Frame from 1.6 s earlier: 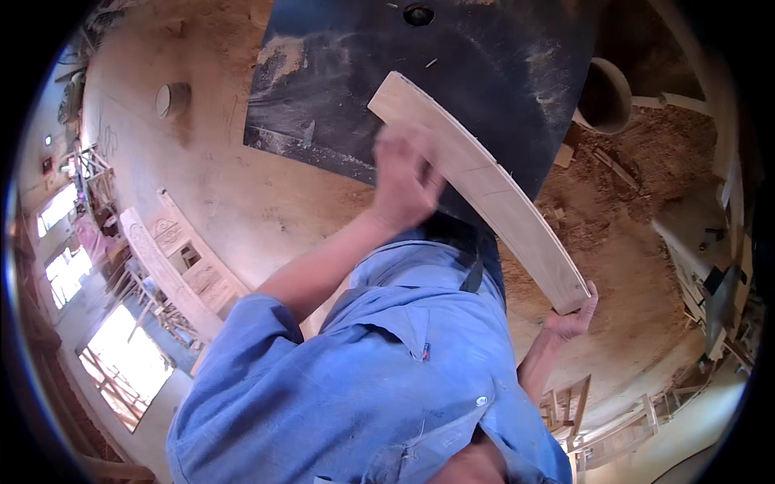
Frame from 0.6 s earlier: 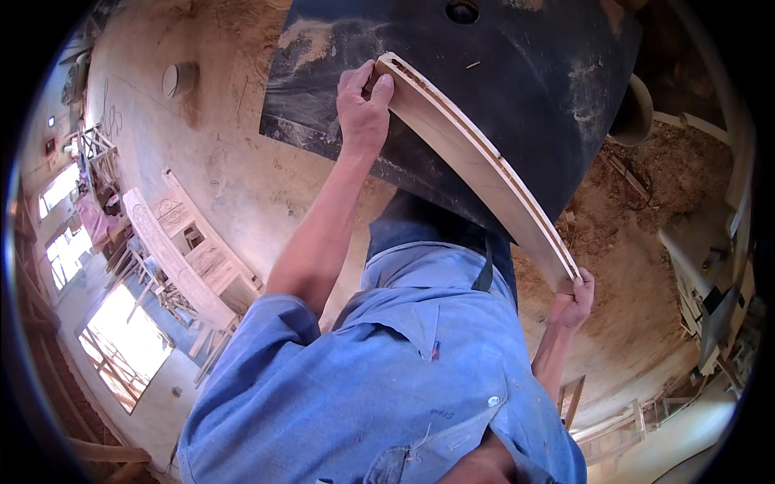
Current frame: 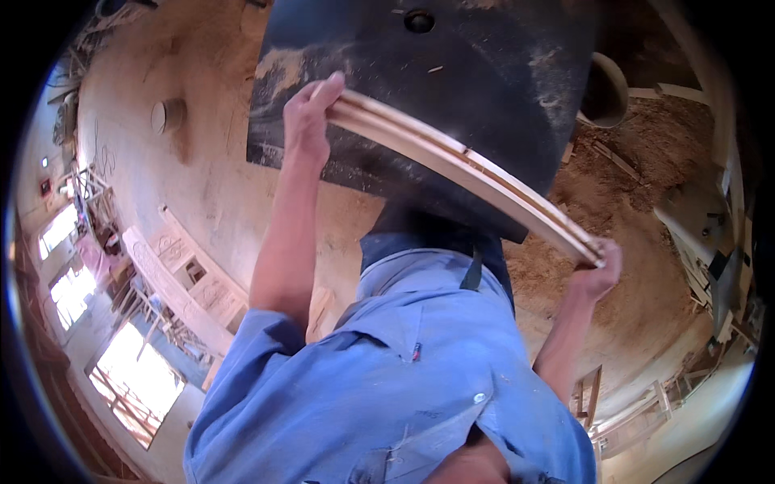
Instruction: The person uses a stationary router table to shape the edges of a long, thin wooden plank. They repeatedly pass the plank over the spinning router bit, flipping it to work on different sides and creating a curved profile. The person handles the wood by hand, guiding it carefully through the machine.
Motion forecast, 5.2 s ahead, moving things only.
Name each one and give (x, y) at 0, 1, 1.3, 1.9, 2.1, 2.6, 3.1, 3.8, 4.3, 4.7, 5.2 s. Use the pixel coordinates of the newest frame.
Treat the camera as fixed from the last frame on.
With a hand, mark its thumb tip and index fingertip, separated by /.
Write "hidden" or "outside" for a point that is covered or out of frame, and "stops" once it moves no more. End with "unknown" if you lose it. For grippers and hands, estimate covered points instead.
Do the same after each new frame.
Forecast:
long curved grooved wooden plank: (465, 166) (441, 174) (429, 125) (435, 123) (443, 113) (442, 112) (441, 106) (439, 100) (440, 101) (437, 98) (433, 90)
left hand: (336, 80)/(340, 85) (379, 168)/(361, 150) (331, 86)/(298, 75) (347, 45)/(337, 29) (352, 37)/(338, 24) (356, 36)/(340, 23) (361, 29)/(343, 16) (363, 21)/(344, 12) (363, 24)/(348, 10) (362, 21)/(343, 8) (356, 12)/(340, 4)
right hand: (609, 248)/(602, 244) (461, 207)/(438, 161) (464, 163)/(456, 121) (514, 254)/(526, 222) (529, 248)/(543, 212) (532, 254)/(557, 219) (529, 252)/(556, 219) (528, 250)/(555, 214) (527, 252)/(556, 212) (528, 250)/(556, 212) (527, 243)/(554, 205)

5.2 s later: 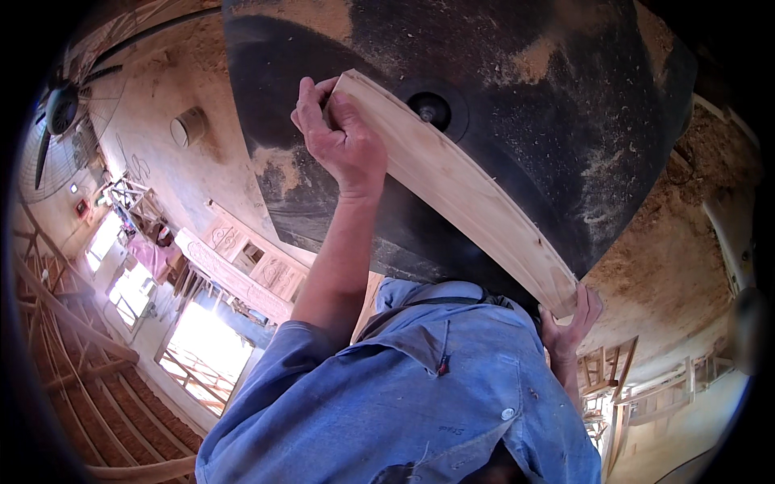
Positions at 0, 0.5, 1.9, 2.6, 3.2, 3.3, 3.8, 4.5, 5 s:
long curved grooved wooden plank: (458, 186) (447, 178) (434, 168) (434, 167) (410, 151) (405, 149) (409, 150) (383, 135) (377, 131)
left hand: (337, 93)/(312, 78) (323, 85)/(297, 73) (332, 58)/(269, 63) (336, 64)/(271, 68) (288, 44)/(249, 53) (281, 44)/(242, 53) (286, 45)/(243, 54) (250, 40)/(217, 53) (239, 37)/(207, 51)
right hand: (549, 309)/(580, 284) (546, 305)/(578, 278) (538, 294)/(571, 265) (544, 296)/(576, 266) (527, 275)/(559, 242) (525, 273)/(556, 238) (526, 274)/(559, 240) (510, 254)/(538, 214) (503, 251)/(531, 207)

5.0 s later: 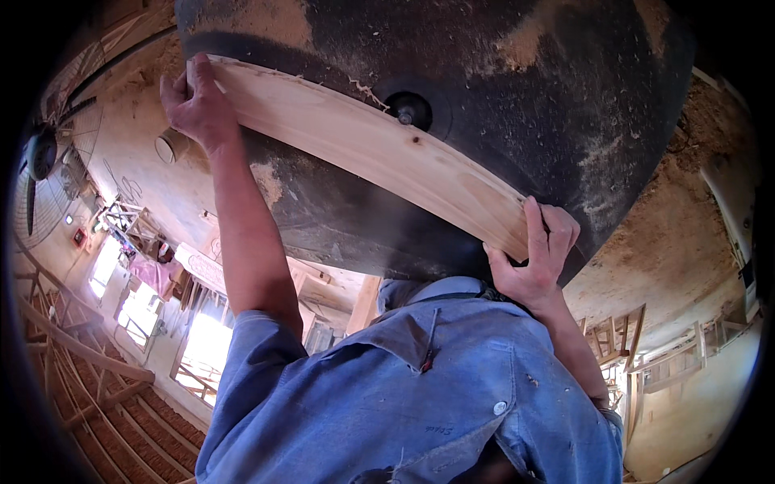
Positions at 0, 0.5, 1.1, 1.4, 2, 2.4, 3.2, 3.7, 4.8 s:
long curved grooved wooden plank: (356, 136) (339, 129) (352, 134) (344, 134) (331, 133) (313, 134) (337, 134) (320, 136) (305, 141)
left hand: (202, 55)/(173, 74) (186, 60)/(161, 79) (193, 60)/(168, 77) (183, 66)/(181, 65) (172, 77)/(173, 75) (163, 93)/(167, 87) (176, 88)/(183, 89) (165, 95)/(167, 91) (159, 109)/(163, 109)
right hand: (501, 244)/(526, 200) (486, 231)/(502, 183) (473, 233)/(461, 217) (464, 230)/(451, 213) (448, 222)/(431, 207) (427, 217)/(416, 199) (454, 219)/(445, 204) (428, 216)/(417, 198) (410, 209)/(390, 189)

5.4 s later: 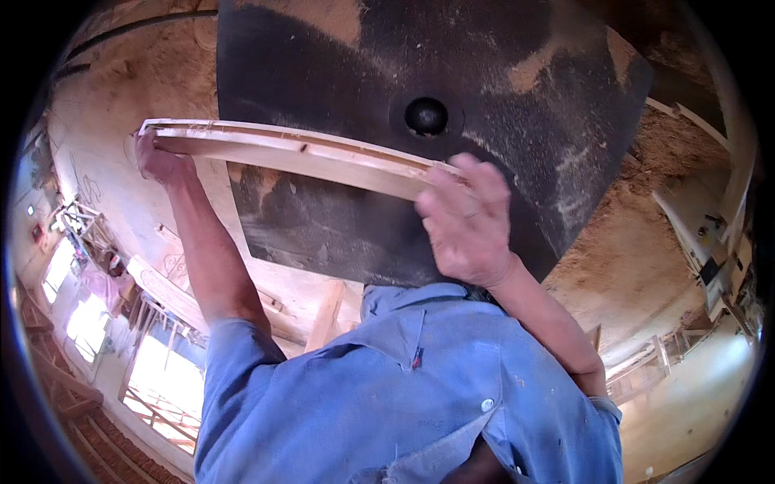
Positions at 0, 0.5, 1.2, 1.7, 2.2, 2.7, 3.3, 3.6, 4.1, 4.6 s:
long curved grooved wooden plank: (303, 152) (322, 198) (291, 232) (363, 330) (509, 389) (611, 341) (685, 317) (707, 294) (717, 283) (717, 283)
slotted wooden plank: hidden (743, 157) (743, 157) (743, 157) (743, 157) (743, 157) (743, 157) (743, 157) (743, 157) (735, 172)
left hand: (149, 130)/(150, 119) (180, 161)/(177, 153) (325, 209)/(329, 180) (389, 304)/(396, 264) (493, 354)/(511, 318) (535, 348)/(548, 309) (514, 256)/(512, 229) (532, 288)/(522, 267) (540, 325)/(534, 311) (510, 299)/(513, 286)
right hand: (436, 217)/(430, 185) (477, 230)/(468, 211) (464, 270)/(449, 256) (436, 339)/(464, 320) (474, 369)/(519, 360) (533, 344)/(569, 327) (653, 306)/(660, 305) (688, 277)/(692, 289) (726, 214)/(732, 210) (721, 214)/(721, 198)

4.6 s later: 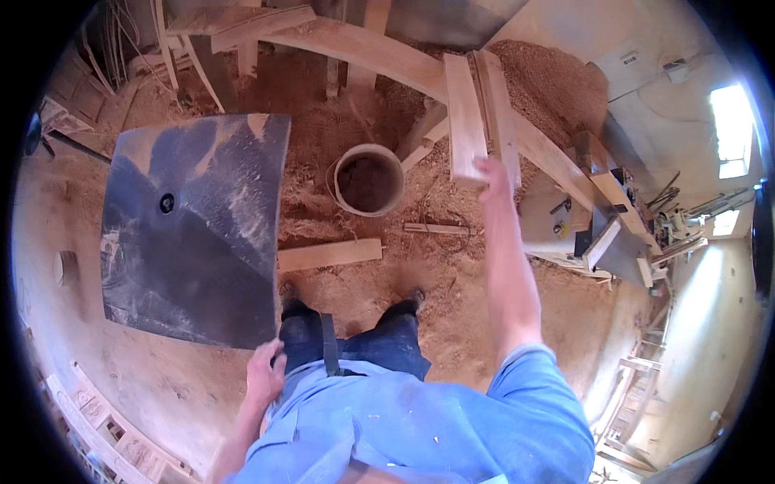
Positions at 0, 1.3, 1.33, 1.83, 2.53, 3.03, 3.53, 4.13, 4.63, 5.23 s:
slotted wooden plank: (465, 119) (244, 259) (245, 254) (236, 249) (221, 263) (234, 251) (231, 251) (240, 260) (235, 249) (225, 255)
left hand: (281, 359)/(280, 347) (229, 243)/(227, 234) (229, 238)/(227, 231) (221, 228)/(217, 226) (204, 247)/(204, 237) (220, 224)/(213, 229) (219, 223)/(210, 232) (223, 227)/(219, 228) (226, 226)/(226, 221) (215, 234)/(217, 223)
right hand: (477, 162)/(476, 155) (323, 339)/(324, 301) (322, 338)/(323, 299) (312, 337)/(314, 294) (310, 340)/(304, 297) (309, 335)/(306, 305) (308, 328)/(307, 305) (315, 339)/(317, 304) (302, 340)/(299, 293) (300, 340)/(291, 296)

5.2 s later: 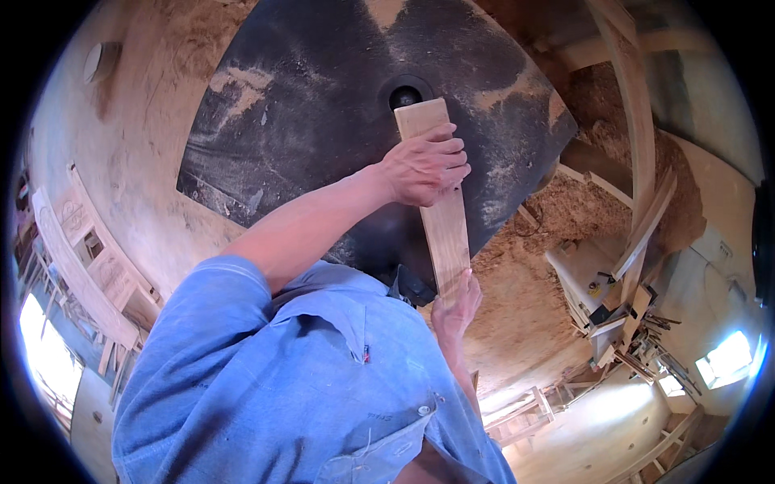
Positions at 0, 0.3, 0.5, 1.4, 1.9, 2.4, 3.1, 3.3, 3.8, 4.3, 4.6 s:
slotted wooden plank: (441, 203) (432, 201) (427, 202) (559, 226) (441, 214) (451, 202) (430, 198) (424, 199) (452, 211) (449, 208) (444, 204)
left hand: (453, 184)/(461, 174) (440, 183)/(453, 172) (434, 182)/(450, 167) (494, 288)/(499, 265) (461, 210)/(470, 198) (471, 174)/(462, 168) (438, 171)/(439, 166) (431, 172)/(435, 167) (474, 200)/(460, 194) (475, 191)/(457, 188) (469, 191)/(452, 188)
right hand: (443, 299)/(468, 269) (444, 298)/(466, 268) (446, 297)/(465, 266) (445, 283)/(506, 290) (427, 299)/(455, 275) (443, 294)/(467, 270) (441, 294)/(459, 268) (440, 295)/(456, 268) (448, 303)/(462, 281) (445, 296)/(456, 279) (444, 297)/(456, 280)

